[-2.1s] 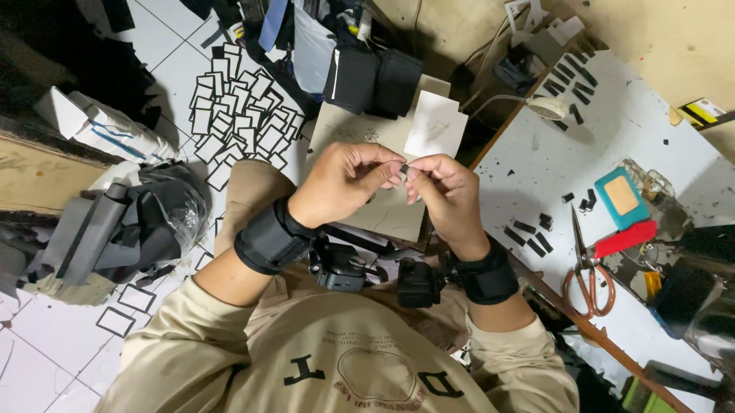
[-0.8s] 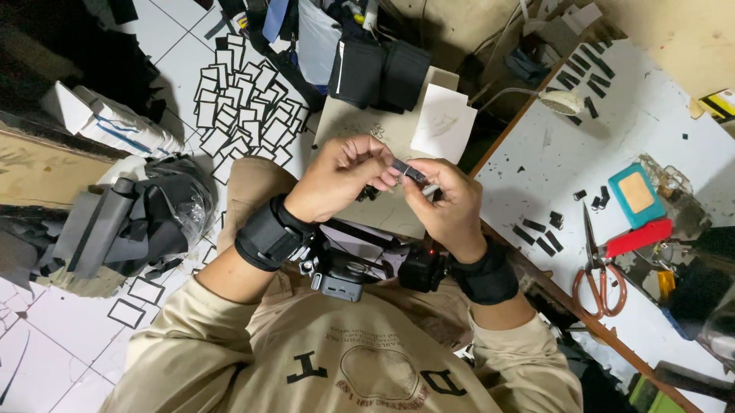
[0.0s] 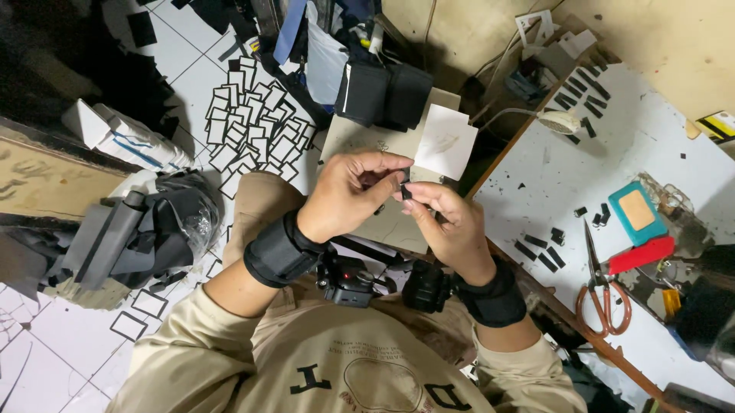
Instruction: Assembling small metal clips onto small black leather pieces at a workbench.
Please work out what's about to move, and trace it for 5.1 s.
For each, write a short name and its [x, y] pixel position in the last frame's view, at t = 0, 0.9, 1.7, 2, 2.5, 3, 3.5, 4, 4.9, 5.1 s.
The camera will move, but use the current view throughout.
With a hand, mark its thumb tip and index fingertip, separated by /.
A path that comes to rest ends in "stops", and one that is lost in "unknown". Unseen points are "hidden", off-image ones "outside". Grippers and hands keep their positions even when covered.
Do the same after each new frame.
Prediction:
small black leather strip: [405, 184] [413, 185] [413, 188] [414, 189] [421, 186] [413, 191] [412, 189] [413, 190] [402, 192] [403, 191]
left hand: [398, 178]/[410, 165] [403, 189]/[412, 180] [402, 194]/[412, 181] [401, 195]/[413, 182] [410, 192]/[417, 186] [406, 188]/[410, 185] [403, 182]/[408, 185] [405, 189]/[407, 190] [397, 187]/[398, 192] [396, 186]/[394, 191]
right hand: [409, 205]/[410, 186] [419, 195]/[420, 193] [418, 196]/[420, 194] [418, 195]/[420, 195] [416, 193]/[425, 189] [413, 201]/[416, 199] [414, 198]/[417, 198] [415, 200]/[421, 200] [408, 197]/[407, 200] [407, 197]/[406, 200]

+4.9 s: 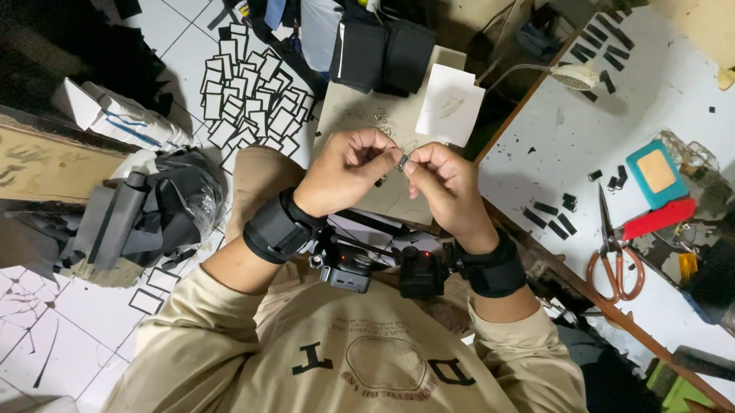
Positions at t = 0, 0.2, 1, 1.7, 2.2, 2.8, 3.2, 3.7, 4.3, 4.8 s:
small black leather strip: hidden hidden hidden hidden [602, 116] [680, 51] [441, 155] [411, 156] [461, 153] [466, 157]
small black leather strip: hidden hidden hidden hidden hidden [659, 52] [600, 70] [532, 91] [450, 116] [459, 118]
small metal clip: hidden hidden hidden hidden hidden hidden [416, 147] [399, 153] [423, 146] [440, 141]
left hand: [397, 157]/[399, 162] [397, 156]/[395, 161] [357, 154]/[350, 151] [348, 153]/[338, 152] [379, 159]/[378, 164] [377, 140]/[383, 138] [401, 147]/[401, 145] [395, 161]/[397, 159] [446, 127]/[441, 123] [433, 142]/[435, 140]
right hand: [410, 168]/[409, 170] [409, 167]/[407, 170] [660, 85]/[658, 85] [597, 133]/[612, 125] [608, 127]/[617, 125] [685, 82]/[691, 70] [451, 167]/[450, 165] [422, 163]/[420, 161] [472, 164]/[470, 161] [477, 167]/[475, 164]

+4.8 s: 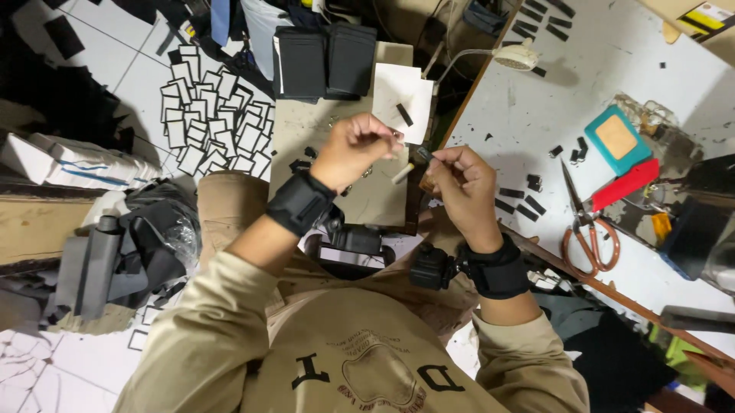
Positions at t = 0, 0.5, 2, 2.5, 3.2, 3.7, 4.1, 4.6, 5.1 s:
small black leather strip: [424, 154] [397, 161] [379, 170] [381, 176] stops
small metal clip: [397, 139] [387, 160] [377, 168] [375, 175] [377, 179] [376, 183] [374, 183] [375, 180] hidden
left hand: [390, 141]/[392, 139] [377, 165]/[379, 162] [365, 172]/[366, 146] [364, 178]/[368, 163] [363, 177]/[371, 162] [364, 185]/[379, 175] [365, 188]/[377, 175] [365, 182]/[373, 175] [370, 188]/[375, 171]
right hand: [436, 162]/[434, 160] [406, 171]/[411, 165] [391, 176]/[387, 169] [391, 182]/[386, 172] [386, 181]/[386, 175] [382, 186]/[384, 181] [380, 184]/[384, 182] [385, 185]/[384, 180] [387, 184]/[385, 180]

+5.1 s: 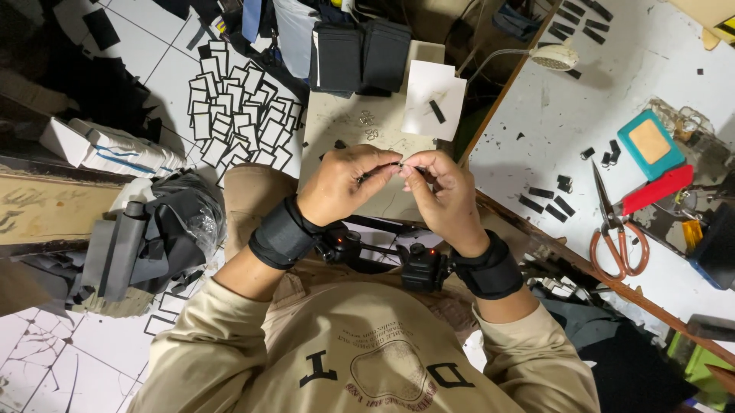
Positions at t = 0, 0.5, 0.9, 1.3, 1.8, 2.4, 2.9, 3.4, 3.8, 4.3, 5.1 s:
left hand: [391, 174]/[397, 157] [392, 171]/[399, 160] [393, 173]/[401, 160] [387, 167]/[393, 161] [386, 166]/[393, 162] [385, 159]/[392, 149] [389, 166]/[397, 151] [392, 167]/[405, 156] stops
right hand: [408, 171]/[406, 167] [405, 171]/[405, 167] [403, 171]/[403, 165] [392, 178]/[394, 158] [396, 174]/[400, 156] [399, 175]/[398, 165] [407, 175]/[410, 170] [411, 172]/[414, 173] [410, 174]/[413, 173] [409, 176]/[412, 175] [403, 182]/[406, 178]

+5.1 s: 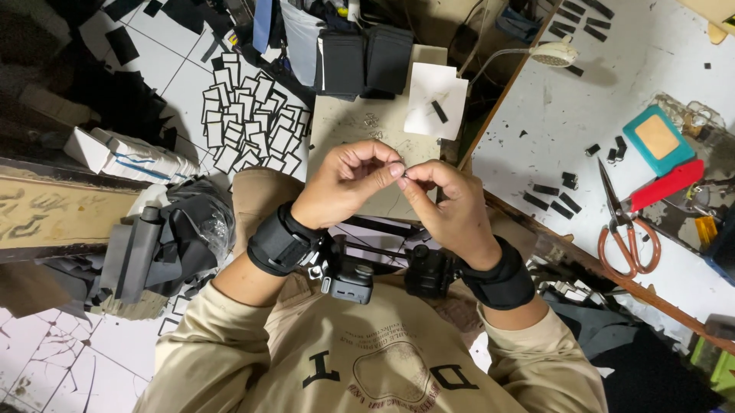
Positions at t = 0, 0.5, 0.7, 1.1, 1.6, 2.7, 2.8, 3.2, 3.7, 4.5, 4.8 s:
small black leather strip: [404, 173] [402, 170] [396, 168] [373, 167] [365, 169] hidden hidden hidden hidden hidden hidden
small black leather strip: hidden hidden hidden hidden hidden hidden hidden hidden hidden [525, 103] [432, 148]
left hand: [397, 172]/[402, 169] [395, 167]/[400, 169] [392, 167]/[393, 171] [357, 166]/[364, 165] [324, 171]/[325, 171] [364, 168]/[358, 168] [368, 169]/[364, 167] [369, 167]/[363, 164] [381, 162]/[382, 154] [382, 146]/[388, 147] [405, 145]/[411, 140]
right hand: [404, 183]/[407, 180] [403, 181]/[407, 181] [396, 178]/[400, 178] [379, 177]/[381, 177] [367, 173]/[371, 173] [595, 86]/[595, 88] [628, 61]/[630, 60] [572, 76]/[581, 62] [567, 80]/[576, 69] [538, 115]/[534, 105] [442, 156]/[439, 152]

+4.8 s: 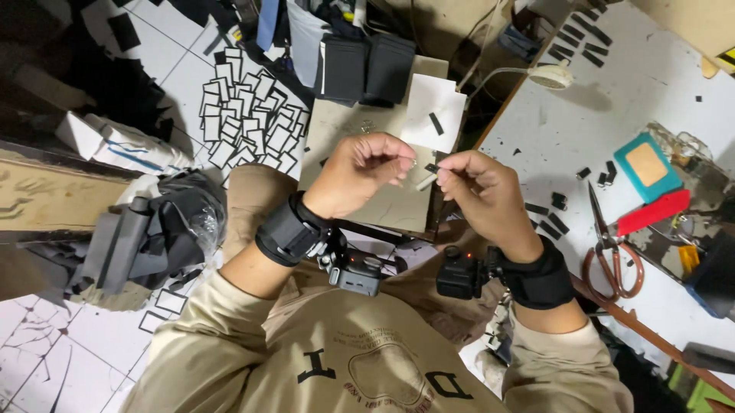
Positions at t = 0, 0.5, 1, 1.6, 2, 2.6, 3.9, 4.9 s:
small black leather strip: [433, 169] [420, 177] [409, 178] [400, 176] [409, 188] [403, 183] [398, 167] [398, 170]
small metal clip: [413, 162] [415, 175] [406, 177] hidden hidden hidden hidden hidden
left hand: [407, 164]/[413, 160] [408, 174]/[416, 169] [402, 182]/[408, 174] [392, 177]/[395, 177] [388, 179]/[393, 178] [378, 176]/[387, 176] [387, 172]/[397, 166] [391, 177]/[399, 171]
right hand: [442, 177]/[439, 172] [431, 184]/[426, 176] [414, 186]/[410, 182] [405, 184]/[404, 177] [394, 189]/[396, 173] [393, 191]/[399, 171] [404, 174]/[406, 173] [405, 174]/[406, 175]

